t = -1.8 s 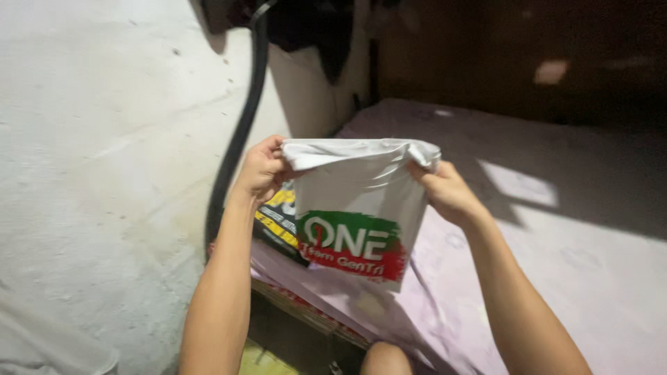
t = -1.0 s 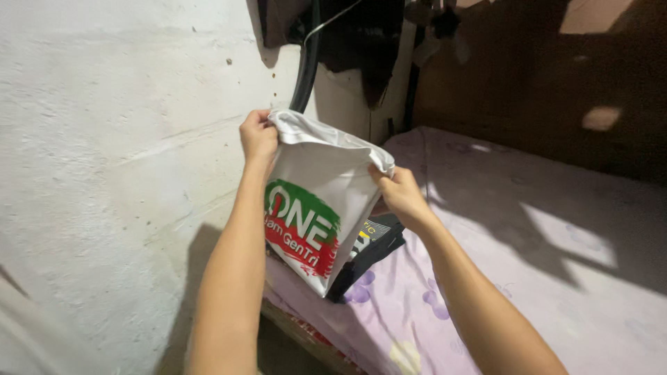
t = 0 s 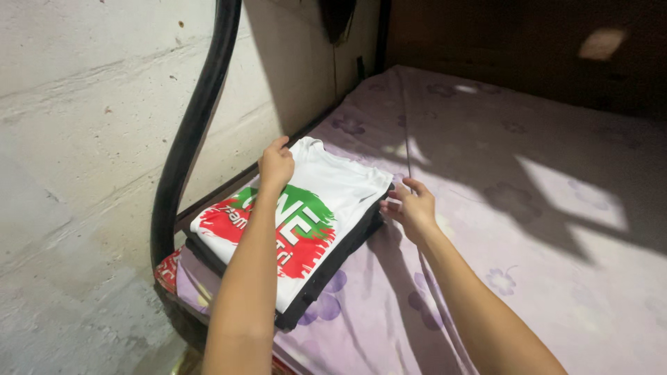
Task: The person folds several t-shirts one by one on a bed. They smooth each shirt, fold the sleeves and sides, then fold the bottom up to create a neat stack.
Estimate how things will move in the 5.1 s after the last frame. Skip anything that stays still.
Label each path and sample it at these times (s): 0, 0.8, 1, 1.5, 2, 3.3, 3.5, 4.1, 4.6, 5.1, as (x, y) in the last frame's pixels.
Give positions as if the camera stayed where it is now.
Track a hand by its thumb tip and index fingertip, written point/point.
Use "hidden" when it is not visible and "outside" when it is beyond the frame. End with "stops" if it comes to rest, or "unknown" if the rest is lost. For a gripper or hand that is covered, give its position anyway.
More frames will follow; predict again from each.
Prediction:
left hand: (287, 155)/(285, 140) (342, 274)/(338, 257) (392, 284)/(387, 269) (658, 342)/(646, 319) outside outside outside outside outside outside
right hand: (398, 187)/(404, 181) (553, 330)/(538, 315) outside/(656, 367) outside unknown

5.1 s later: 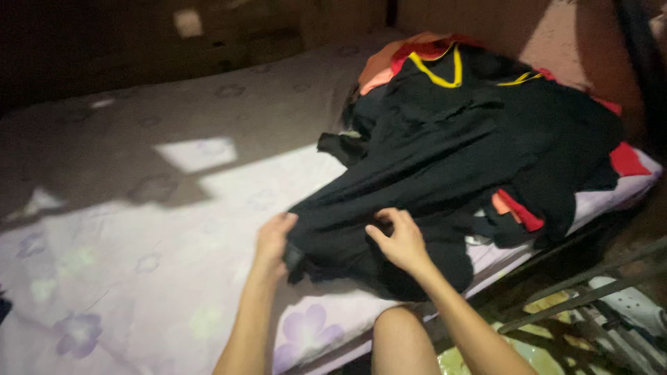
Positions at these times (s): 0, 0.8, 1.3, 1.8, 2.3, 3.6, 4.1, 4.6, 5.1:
plain black t-shirt: (417, 198) (243, 277) (262, 273) (248, 286) (249, 279) (261, 276) (255, 292) (244, 295) (230, 299)
left hand: (291, 218)/(295, 214) (114, 272)/(127, 268) (150, 303)/(147, 296) (220, 307)/(213, 298) (218, 306)/(218, 291) (207, 296)/(210, 282) (187, 299)/(165, 298) (218, 313)/(222, 297) (232, 308)/(220, 278)
right hand: (366, 227)/(378, 213) (314, 227)/(310, 238) (249, 316)/(249, 301) (258, 310)/(260, 304) (258, 298)/(263, 294) (281, 283)/(279, 262) (263, 299)/(281, 303) (298, 226)/(296, 230) (281, 266)/(281, 264)

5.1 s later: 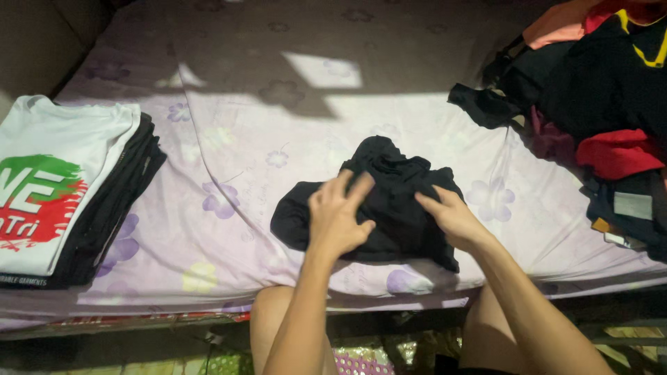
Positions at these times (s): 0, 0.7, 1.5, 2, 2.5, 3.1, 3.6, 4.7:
plain black t-shirt: (386, 206) (381, 210) (388, 231) (397, 234) (403, 241) (396, 242) (398, 238) (405, 226)
left hand: (359, 218)/(358, 187) (348, 199)/(354, 181) (306, 190)/(323, 182) (318, 199)/(299, 186) (372, 206)/(371, 212) (351, 189)/(351, 199) (399, 233)/(403, 224) (355, 209)/(352, 168)
right hand: (416, 196)/(410, 195) (412, 229)/(417, 209) (448, 203)/(436, 199) (473, 199)/(452, 195) (445, 203)/(425, 197) (430, 201)/(419, 197) (437, 204)/(416, 200) (374, 229)/(373, 228)

